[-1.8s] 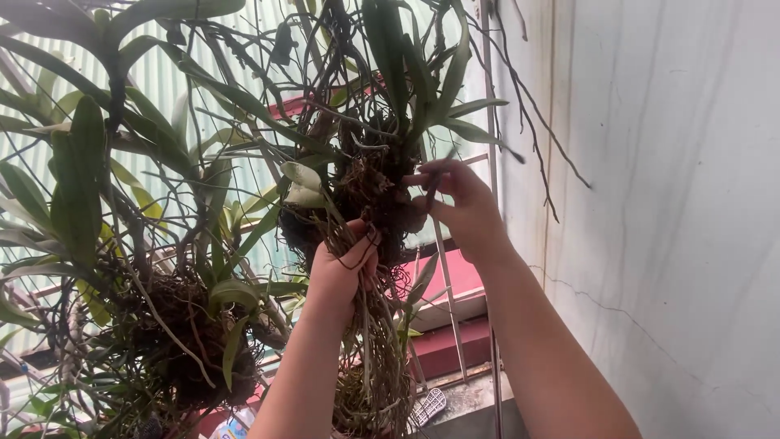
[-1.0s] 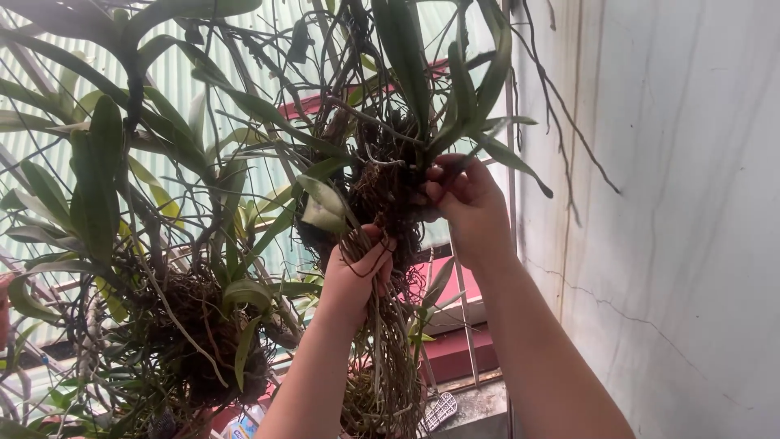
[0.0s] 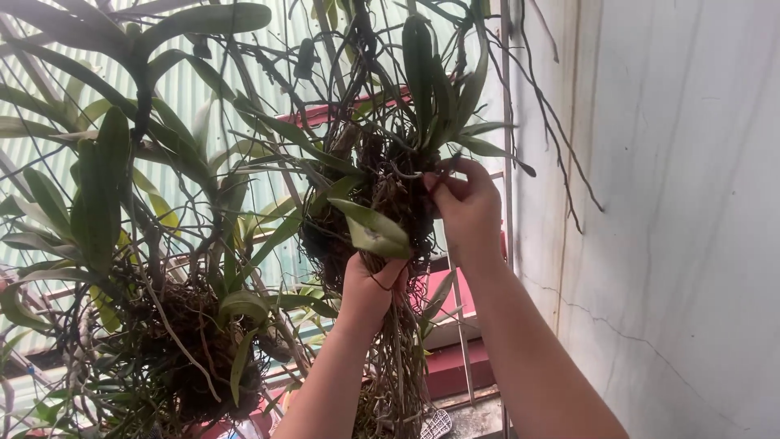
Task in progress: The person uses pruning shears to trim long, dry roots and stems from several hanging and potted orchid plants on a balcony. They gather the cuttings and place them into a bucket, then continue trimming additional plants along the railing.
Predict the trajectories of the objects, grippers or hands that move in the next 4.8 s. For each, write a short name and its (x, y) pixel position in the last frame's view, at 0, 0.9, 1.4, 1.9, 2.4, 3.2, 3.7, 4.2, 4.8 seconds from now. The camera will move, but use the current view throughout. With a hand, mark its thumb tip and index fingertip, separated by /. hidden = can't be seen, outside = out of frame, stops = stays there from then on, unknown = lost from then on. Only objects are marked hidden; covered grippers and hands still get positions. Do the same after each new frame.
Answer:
red-handled scissors: (451, 163) (453, 156) (489, 175) (467, 154) (440, 161) (456, 158) (455, 175) (454, 164) (434, 147)
bundle of cut dry roots and stems: (392, 299) (395, 296) (396, 294) (402, 292) (401, 289) (404, 283) (386, 284) (361, 280) (393, 189)
left hand: (403, 250)/(403, 278) (406, 249)/(402, 280) (409, 252)/(407, 272) (418, 254)/(412, 276) (418, 250)/(415, 268) (422, 249)/(420, 258) (395, 253)/(396, 243) (388, 249)/(395, 237) (415, 155)/(406, 115)
right hand: (430, 177)/(437, 163) (403, 177)/(427, 152) (463, 174)/(460, 161) (430, 163)/(424, 170) (397, 172)/(424, 161) (416, 169)/(437, 155) (417, 176)/(461, 152) (417, 176)/(443, 148) (410, 169)/(430, 143)

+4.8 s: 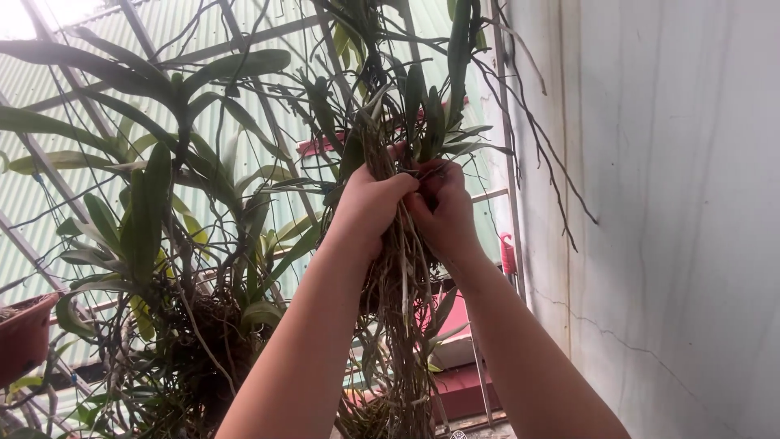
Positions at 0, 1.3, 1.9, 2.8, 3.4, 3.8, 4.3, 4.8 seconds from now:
red-handled scissors: (434, 174) (432, 162) (446, 182) (430, 142) (482, 202) (504, 199) (498, 199) (538, 267)
bundle of cut dry roots and stems: (395, 213) (397, 227) (392, 232) (390, 213) (386, 229) (368, 249) (350, 277) (313, 350)
left hand: (414, 182)/(406, 146) (412, 190)/(412, 179) (401, 197)/(388, 180) (404, 170)/(410, 136) (394, 194)/(393, 175) (384, 247)/(399, 203) (377, 281)/(398, 249) (353, 348)/(372, 337)
right hand: (412, 194)/(430, 171) (419, 195)/(424, 169) (425, 197)/(439, 161) (413, 200)/(414, 146) (422, 209)/(460, 184) (451, 222)/(481, 202) (453, 229)/(471, 206) (515, 294)/(519, 257)

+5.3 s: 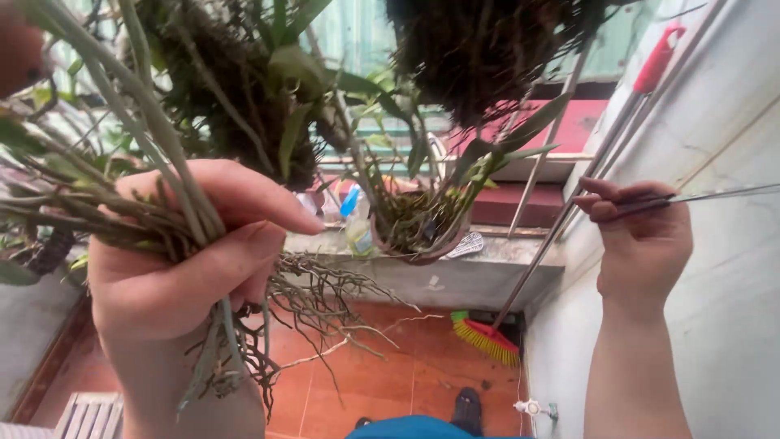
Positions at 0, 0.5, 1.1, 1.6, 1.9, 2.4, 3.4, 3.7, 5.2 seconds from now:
red-handled scissors: (673, 200) (505, 266) (415, 321) (386, 363) (389, 362) (403, 362) outside outside outside
bundle of cut dry roots and stems: (195, 238) outside outside outside outside outside outside outside outside
left hand: (267, 235)/(301, 221) outside outside outside outside outside outside outside outside
right hand: (594, 202)/(625, 196) (458, 286)/(471, 269) (402, 360)/(398, 333) (381, 403)/(378, 358) (385, 403)/(386, 362) (407, 397)/(406, 358) outside outside outside

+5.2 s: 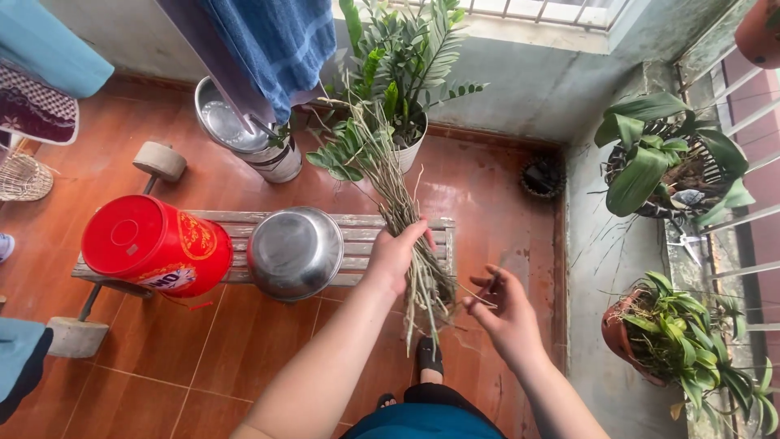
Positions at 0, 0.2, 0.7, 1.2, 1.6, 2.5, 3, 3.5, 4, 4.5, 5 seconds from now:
red-handled scissors: (485, 290) (522, 287) (471, 290) (419, 242) (380, 202) (379, 144) (390, 173) (429, 207) (444, 212) (456, 241) (442, 203)
bundle of cut dry roots and stems: (397, 213) (402, 214) (434, 242) (380, 246) (361, 204) (365, 162) (374, 195) (410, 224) (426, 220) (439, 244) (427, 225)
white plastic bucket: (271, 154) (271, 154) (271, 154) (271, 154) (271, 154) (271, 154) (271, 154) (271, 154) (290, 90) (267, 122) (229, 92)
wide stainless steel basin: (234, 117) (234, 117) (234, 117) (234, 117) (234, 117) (234, 117) (234, 117) (234, 117) (245, 61) (202, 74) (151, 34)
left hand: (425, 225)/(428, 245) (423, 227)/(423, 248) (419, 275)/(416, 264) (381, 241)/(379, 224) (365, 176)/(364, 168) (367, 130)/(360, 124) (266, 129)/(262, 145) (263, 138)/(258, 147) (262, 135)/(260, 140) (243, 182)/(238, 180) (214, 178)/(207, 178)
right hand: (465, 303)/(484, 269) (499, 301)/(514, 271) (454, 308)/(463, 244) (387, 273)/(409, 222) (349, 217)/(390, 176) (359, 153)/(365, 147) (370, 184)/(374, 184) (411, 219)/(413, 220) (418, 221)/(421, 223) (439, 248)/(442, 242) (424, 220)/(425, 216)

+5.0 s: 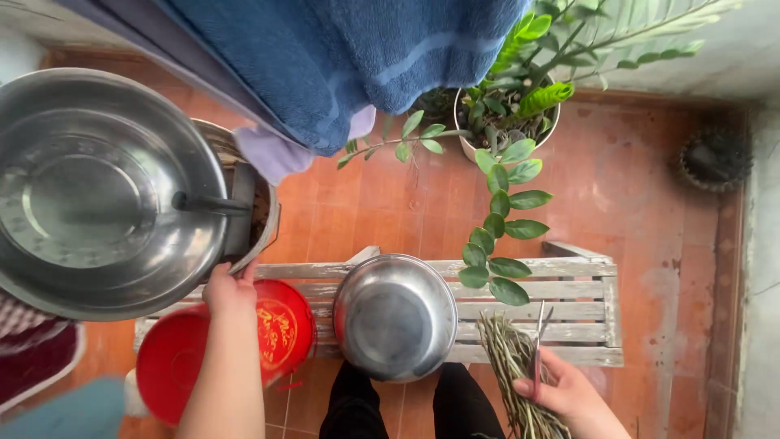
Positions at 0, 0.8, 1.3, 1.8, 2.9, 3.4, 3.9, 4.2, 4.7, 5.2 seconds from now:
red-handled scissors: (539, 343) outside outside outside (630, 298) (635, 274) (647, 280) (662, 278) (666, 290) (663, 289)
bundle of cut dry roots and stems: (518, 378) outside outside outside (626, 296) (626, 259) (638, 275) (654, 285) (652, 306) (649, 302)
white plastic bucket: (234, 198) (401, 356) outside (589, 384) (572, 171) (557, 135) (738, 378) stops
wide stainless steel basin: (91, 195) (273, 323) (416, 368) (501, 278) (520, 115) (498, 100) (531, 104) (520, 128) (436, 264) (422, 277)
left hand: (232, 262)/(225, 259) (341, 414)/(337, 399) outside/(390, 422) (464, 374)/(455, 362) (479, 200)/(468, 196) (480, 182)/(468, 176) (466, 154)/(450, 155) (453, 187)/(447, 186) (417, 314)/(406, 317) (394, 313)/(377, 323)
right hand: (517, 382)/(511, 348) outside outside outside (610, 317)/(603, 284) (613, 284)/(608, 260) (620, 292)/(616, 269) (633, 288)/(629, 271) (638, 301)/(633, 285) (636, 293)/(631, 285)

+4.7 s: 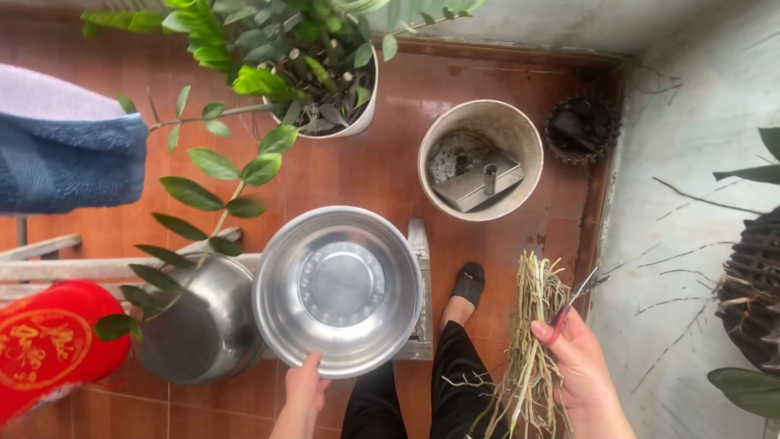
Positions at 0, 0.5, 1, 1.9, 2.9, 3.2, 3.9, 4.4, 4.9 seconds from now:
red-handled scissors: (570, 302) (568, 300) (487, 251) (469, 228) outside outside outside outside (721, 433)
bundle of cut dry roots and stems: (534, 341) (533, 333) (454, 287) (404, 144) outside stops
wide stainless steel basin: (338, 290) (329, 305) outside outside outside outside hidden hidden hidden
left hand: (319, 353)/(314, 354) (293, 356)/(282, 366) (459, 305)/(442, 273) (385, 138)/(384, 146) outside outside unknown
right hand: (535, 324)/(537, 297) (533, 313)/(537, 296) (456, 258)/(465, 245) (445, 252)/(461, 238) outside outside outside outside outside/(626, 414)

